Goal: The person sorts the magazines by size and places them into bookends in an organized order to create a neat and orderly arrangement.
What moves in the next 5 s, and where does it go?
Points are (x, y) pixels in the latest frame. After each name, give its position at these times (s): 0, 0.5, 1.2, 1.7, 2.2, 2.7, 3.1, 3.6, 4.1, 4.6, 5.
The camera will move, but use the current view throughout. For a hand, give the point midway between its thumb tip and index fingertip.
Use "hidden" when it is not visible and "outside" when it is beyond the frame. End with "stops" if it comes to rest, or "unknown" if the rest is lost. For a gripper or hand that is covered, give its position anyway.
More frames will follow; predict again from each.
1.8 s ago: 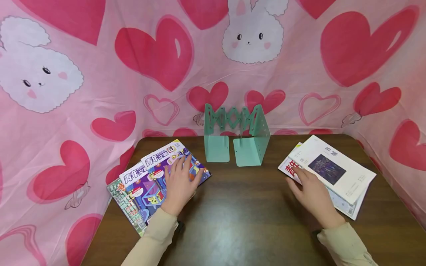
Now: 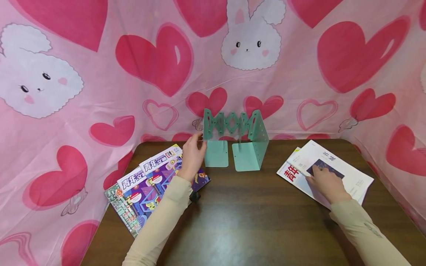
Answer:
white magazine with dark square picture: (329, 171) (329, 171) (331, 171) (335, 169) (328, 155) (322, 154) (312, 158) (303, 160) (295, 163) (277, 160) (268, 153)
right hand: (314, 176) (319, 172) (320, 170) (330, 168) (340, 164) (336, 166) (323, 170) (315, 175) (306, 180) (290, 175) (280, 165)

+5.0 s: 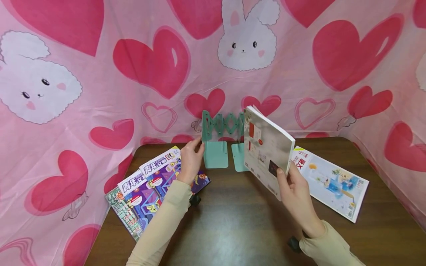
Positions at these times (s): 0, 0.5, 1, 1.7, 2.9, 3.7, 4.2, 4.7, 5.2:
white magazine with dark square picture: (266, 151) (262, 143) (258, 135) (248, 134) stops
right hand: (278, 164) (270, 154) (264, 146) (254, 142) (248, 147) (248, 148) (253, 153) (267, 164) (282, 171)

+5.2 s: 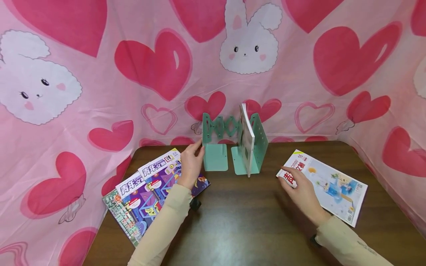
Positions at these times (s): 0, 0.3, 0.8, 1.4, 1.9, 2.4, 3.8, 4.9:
pale blue magazine with red title: (323, 184) (323, 184) (323, 184) (323, 184) (323, 184) (324, 183) (326, 180) (320, 160)
right hand: (282, 175) (291, 178) (301, 184) (304, 186) (304, 186) (307, 189) (316, 176) (324, 167)

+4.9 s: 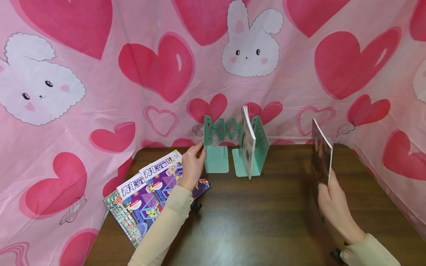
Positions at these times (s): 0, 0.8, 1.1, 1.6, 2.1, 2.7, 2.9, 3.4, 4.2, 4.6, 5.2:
pale blue magazine with red title: (321, 163) (302, 166) (295, 169) (287, 174) (276, 176) (258, 172) (254, 168) (243, 155) (234, 142) (230, 138) (228, 136)
right hand: (325, 169) (306, 175) (299, 181) (291, 188) (281, 194) (265, 186) (260, 180) (247, 169) (237, 154) (233, 151) (230, 149)

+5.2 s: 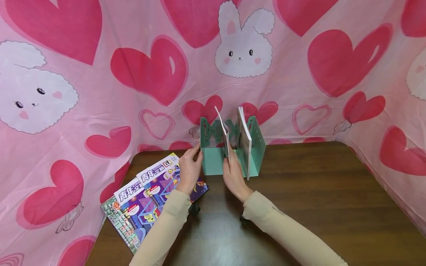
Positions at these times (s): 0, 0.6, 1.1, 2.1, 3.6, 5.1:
left hand: (200, 147) (201, 147) (201, 146) (201, 147) (205, 168) (214, 191)
right hand: (226, 150) (225, 146) (223, 146) (222, 150) (238, 173) (264, 140)

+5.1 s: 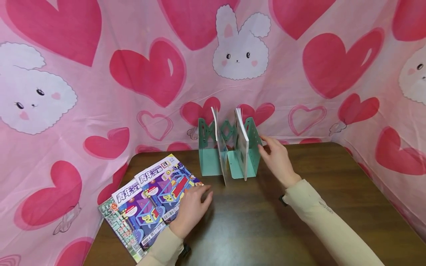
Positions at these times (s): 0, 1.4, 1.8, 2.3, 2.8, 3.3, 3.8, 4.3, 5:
purple cartoon-cover magazine: (170, 185) (170, 185) (170, 185) (170, 185) (170, 186) (171, 185) (171, 184) (171, 182) (168, 171)
left hand: (211, 192) (167, 179) (145, 182) (141, 184) (141, 186) (148, 183) (152, 181) (155, 182) (154, 176)

